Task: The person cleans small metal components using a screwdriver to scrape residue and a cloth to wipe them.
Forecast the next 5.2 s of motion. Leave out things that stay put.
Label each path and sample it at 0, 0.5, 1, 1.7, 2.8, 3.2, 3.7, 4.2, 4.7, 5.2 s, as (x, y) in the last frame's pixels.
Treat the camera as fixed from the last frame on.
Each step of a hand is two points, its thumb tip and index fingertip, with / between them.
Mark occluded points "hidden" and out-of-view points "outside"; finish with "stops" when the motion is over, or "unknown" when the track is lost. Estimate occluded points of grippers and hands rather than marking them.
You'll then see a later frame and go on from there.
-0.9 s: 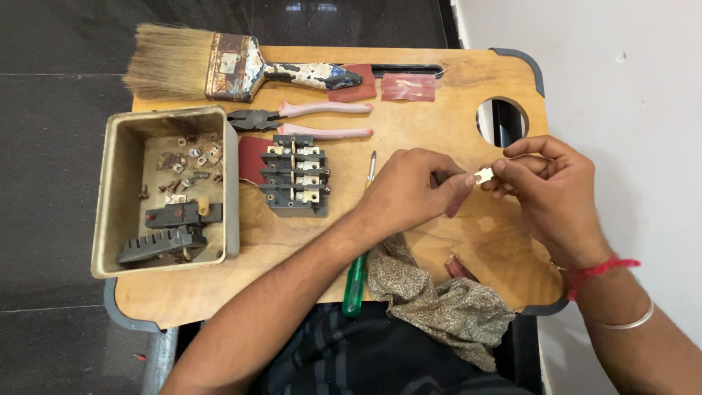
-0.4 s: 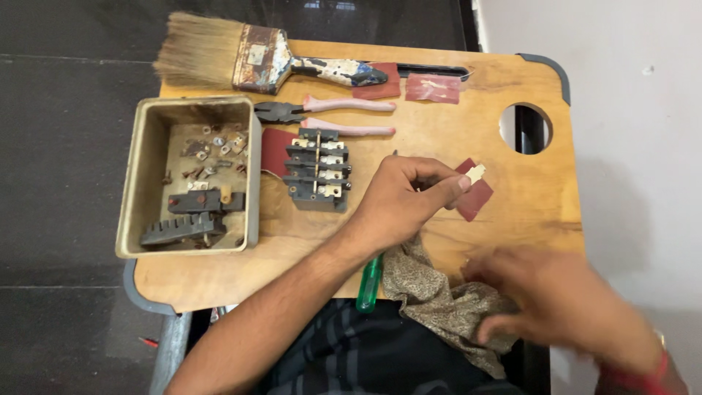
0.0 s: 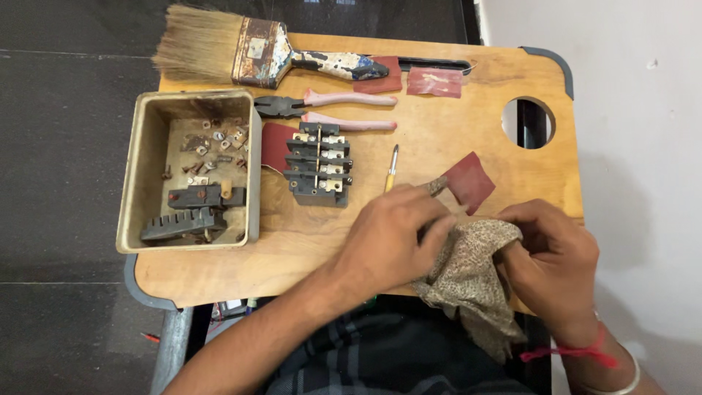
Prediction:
small brass contact plate: hidden hidden hidden hidden (465, 252) (468, 251) (471, 250) (465, 230) (456, 222) (435, 207)
brown patterned cloth: (469, 269) (470, 269) (460, 255) (451, 257) (458, 271) (458, 265) (448, 282) stops
dark red sandpaper square: (469, 182) (469, 182) (469, 182) (469, 182) (469, 182) (469, 182) (469, 182) (469, 182) (469, 182) (479, 169)
left hand: (448, 222)/(447, 219) (445, 230)/(449, 215) (444, 262)/(447, 228) (433, 263)/(429, 255) (452, 259)/(447, 243) (454, 232)/(446, 220) (440, 266)/(453, 261) (458, 249)/(453, 238) (439, 234)/(438, 225) (425, 220)/(419, 209)
right hand: (491, 234)/(488, 222) (487, 225)/(472, 213) (468, 244)/(464, 239) (458, 272)/(449, 240) (474, 259)/(484, 253) (482, 252)/(492, 257) (490, 255)/(471, 244) (486, 228)/(476, 232) (515, 148)/(524, 129) (486, 178)/(497, 138)

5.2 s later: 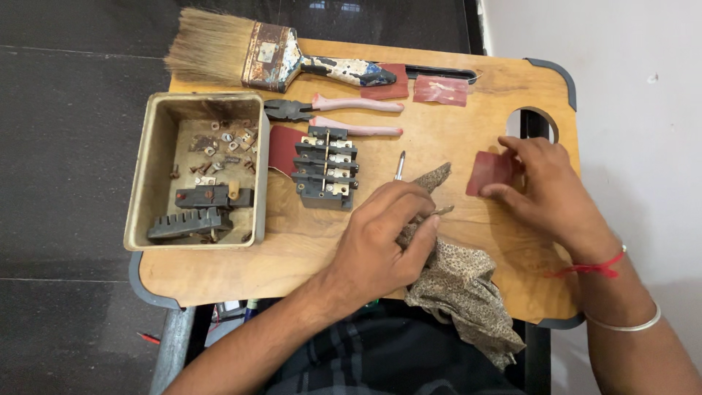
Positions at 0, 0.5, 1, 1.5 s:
dark red sandpaper square: (490, 174) (487, 197) (480, 237) (468, 243)
left hand: (433, 224)/(428, 213) (442, 228)/(440, 216) stops
right hand: (490, 184)/(502, 146) (512, 211)/(527, 208) (467, 234)/(460, 217) (462, 215)/(457, 208)

